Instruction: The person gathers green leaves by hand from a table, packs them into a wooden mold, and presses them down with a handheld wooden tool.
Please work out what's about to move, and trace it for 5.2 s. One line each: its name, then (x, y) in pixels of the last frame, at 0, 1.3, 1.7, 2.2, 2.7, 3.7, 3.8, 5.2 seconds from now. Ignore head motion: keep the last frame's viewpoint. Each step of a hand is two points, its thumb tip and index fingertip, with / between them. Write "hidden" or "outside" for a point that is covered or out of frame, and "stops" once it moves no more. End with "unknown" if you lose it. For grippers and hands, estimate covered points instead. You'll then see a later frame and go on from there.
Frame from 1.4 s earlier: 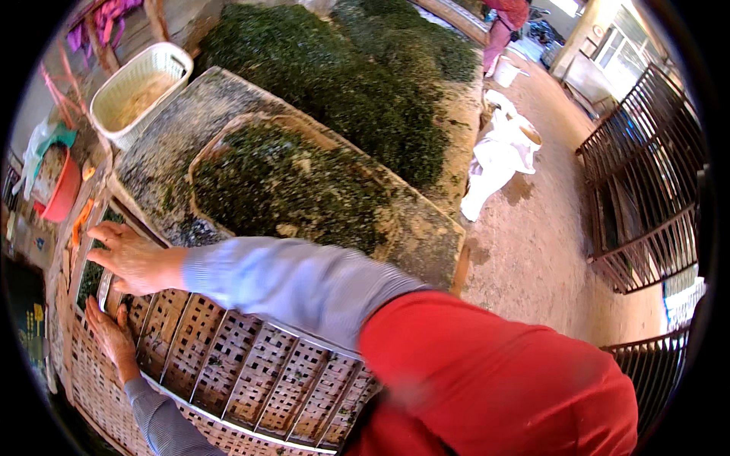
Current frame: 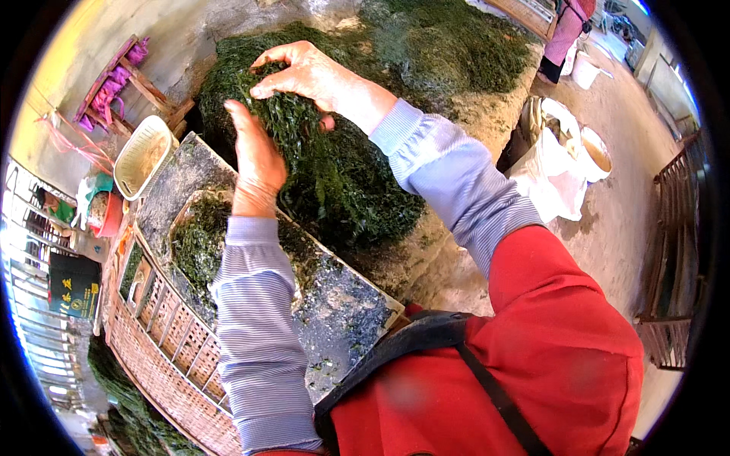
bunch of stringy green leaves: (292, 123) (264, 118) (315, 185) (273, 153) (240, 147) (217, 140) (202, 149) (284, 212)
left hand: (231, 99)/(272, 95) (254, 130)/(276, 124) (293, 167)/(303, 171) (224, 114)/(242, 110) (183, 83)/(206, 74) (145, 69)/(175, 54) (138, 83)/(167, 66) (262, 177)/(289, 180)
right hand: (255, 93)/(251, 77) (273, 80)/(260, 70) (332, 138)/(335, 136) (296, 182)/(307, 125) (333, 200)/(327, 185) (288, 191)/(284, 182) (301, 194)/(296, 196) (290, 174)/(286, 161)

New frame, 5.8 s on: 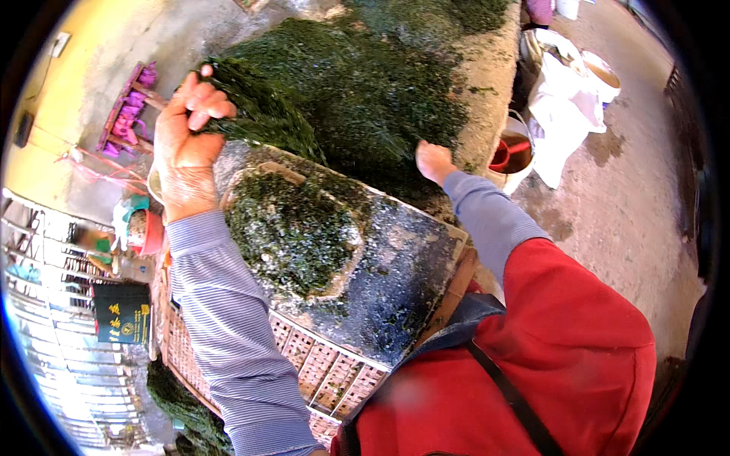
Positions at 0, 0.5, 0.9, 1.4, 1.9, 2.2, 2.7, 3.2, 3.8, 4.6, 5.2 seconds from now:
bunch of stringy green leaves: (260, 108) (242, 203) (257, 270) (203, 277) (216, 283) (209, 302) (208, 304) (213, 290) (211, 297) (208, 298) (212, 291)
left hand: (195, 79)/(209, 74) (197, 158)/(225, 156) (243, 294)/(250, 289) (199, 302)/(200, 302) (207, 312)/(205, 310) (204, 318)/(205, 316) (197, 330)/(190, 317) (216, 323)/(208, 311) (216, 323)/(210, 317) (213, 324)/(208, 314) (216, 323)/(207, 312)
right hand: (419, 155)/(420, 151) (268, 194)/(262, 205) (262, 195)/(254, 212) (198, 227)/(201, 227) (199, 225)/(203, 224) (214, 286)/(215, 284) (220, 291)/(216, 283) (260, 245)/(242, 228) (180, 268)/(174, 256) (220, 278)/(216, 273) (246, 254)/(244, 242)

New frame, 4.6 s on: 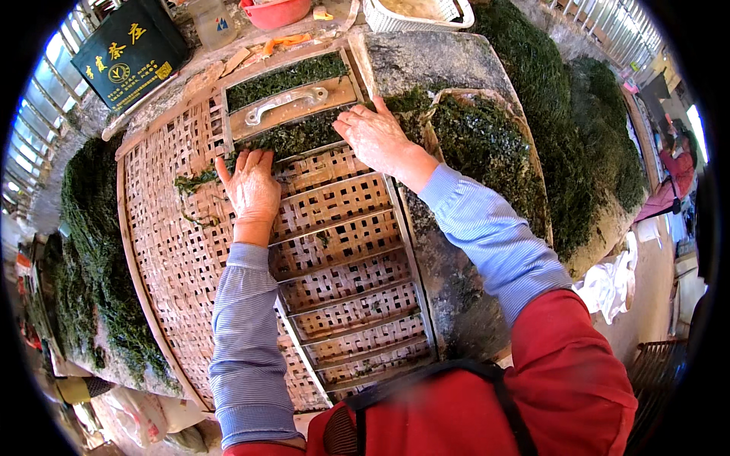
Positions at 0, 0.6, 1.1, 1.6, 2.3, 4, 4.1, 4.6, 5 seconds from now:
bunch of stringy green leaves: (299, 136) (306, 132) (313, 129) (299, 131) (286, 141) (297, 139) (281, 140) (295, 134) (312, 131)
left hand: (264, 169)/(270, 152) (266, 170)/(267, 146) (283, 165)/(298, 138) (311, 155)/(324, 126) (341, 154)/(357, 127) (245, 157)/(247, 155) (222, 157)/(226, 148) (222, 177)/(224, 155) (269, 129)/(277, 116)
right hand: (348, 134)/(342, 122) (459, 164)/(459, 149) (442, 129)/(437, 120) (386, 129)/(369, 100) (350, 99)/(347, 97) (280, 133)/(269, 126) (295, 155)/(279, 148) (267, 171)/(255, 163) (262, 178)/(252, 170)

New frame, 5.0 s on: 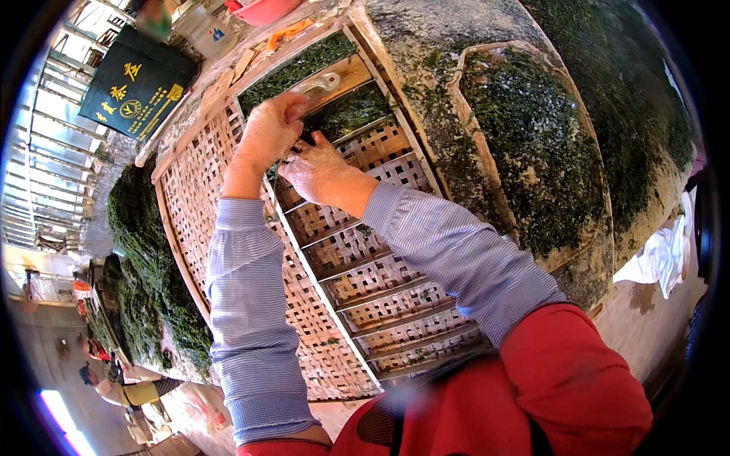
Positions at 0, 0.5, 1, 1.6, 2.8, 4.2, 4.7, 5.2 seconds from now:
wooden press block with metal handle: (319, 89) (319, 89) (319, 89) (319, 89) (319, 89) (319, 89) (319, 89) (296, 104)
bunch of stringy green leaves: (340, 117) (327, 122) (331, 120) (335, 118) (324, 126) (329, 122) (328, 123) (320, 129)
left hand: (293, 124)/(299, 110) (269, 160)/(269, 148) (288, 169)/(301, 143) (318, 130)/(310, 130) (299, 122)/(303, 112) (297, 169)/(307, 142) (296, 179)/(295, 158) (314, 160)/(323, 129)
right hand: (297, 174)/(287, 166) (316, 156)/(328, 149) (422, 79)/(427, 47) (451, 136)/(462, 136) (360, 120)/(340, 116) (450, 101)/(452, 86) (441, 69)/(437, 56) (321, 76)/(312, 71)

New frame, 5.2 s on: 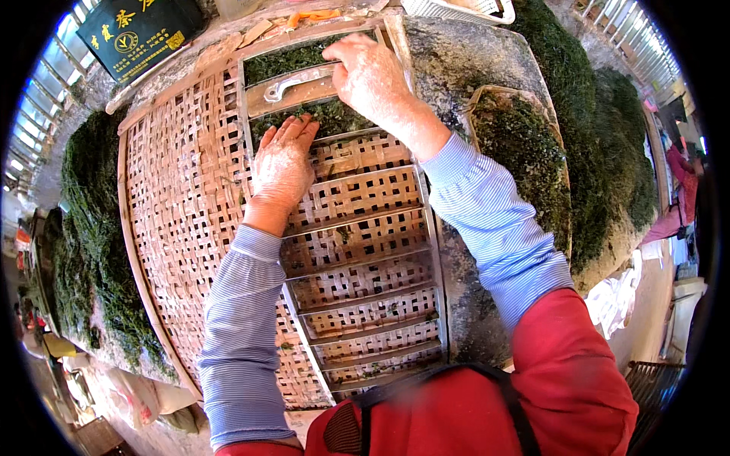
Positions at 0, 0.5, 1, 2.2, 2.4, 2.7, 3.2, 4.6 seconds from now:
wooden press block with metal handle: (306, 85) (308, 117) (330, 117) (321, 119) stops
bunch of stringy green leaves: (316, 120) (322, 82) stops
bunch of stringy green leaves: hidden hidden hidden (605, 212) (623, 204) (658, 192) (627, 185) (646, 187)
left hand: (299, 151)/(318, 121) (281, 126)/(280, 102) (301, 134)/(285, 93) (451, 250)/(444, 231) (529, 227)/(523, 209) (666, 173)/(647, 143) (645, 192)/(637, 191) (676, 183)/(669, 183)
right hand: (339, 65)/(330, 58) (325, 118)/(326, 97) (329, 124)/(339, 79) (611, 200)/(611, 190) (630, 194)/(631, 186) (666, 177)/(668, 170) (632, 164)/(635, 142) (621, 210)/(609, 191)

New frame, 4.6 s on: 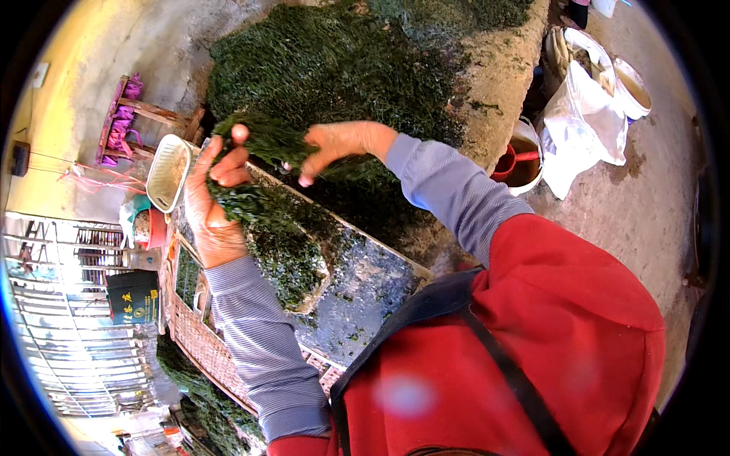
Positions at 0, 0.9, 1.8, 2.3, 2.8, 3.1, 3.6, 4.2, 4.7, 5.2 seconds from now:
bunch of stringy green leaves: (260, 148) (306, 176) (278, 276) (213, 284) (220, 299) (221, 307) (217, 303) (222, 294) (216, 306) (220, 306)
left hand: (213, 136)/(233, 126) (245, 165)/(284, 162) (277, 304)/(283, 298) (214, 309)/(215, 308) (221, 315)/(221, 311) (212, 331)/(211, 325) (220, 319)/(219, 315) (221, 319)/(219, 318) (231, 301)/(218, 288) (240, 296)/(233, 281)
right hand: (305, 169)/(297, 161) (267, 226)/(267, 215) (258, 215)/(259, 225) (205, 239)/(205, 236) (208, 287)/(212, 284) (226, 298)/(225, 290) (220, 294)/(219, 289) (192, 258)/(189, 250) (229, 260)/(217, 253) (206, 288)/(202, 288)

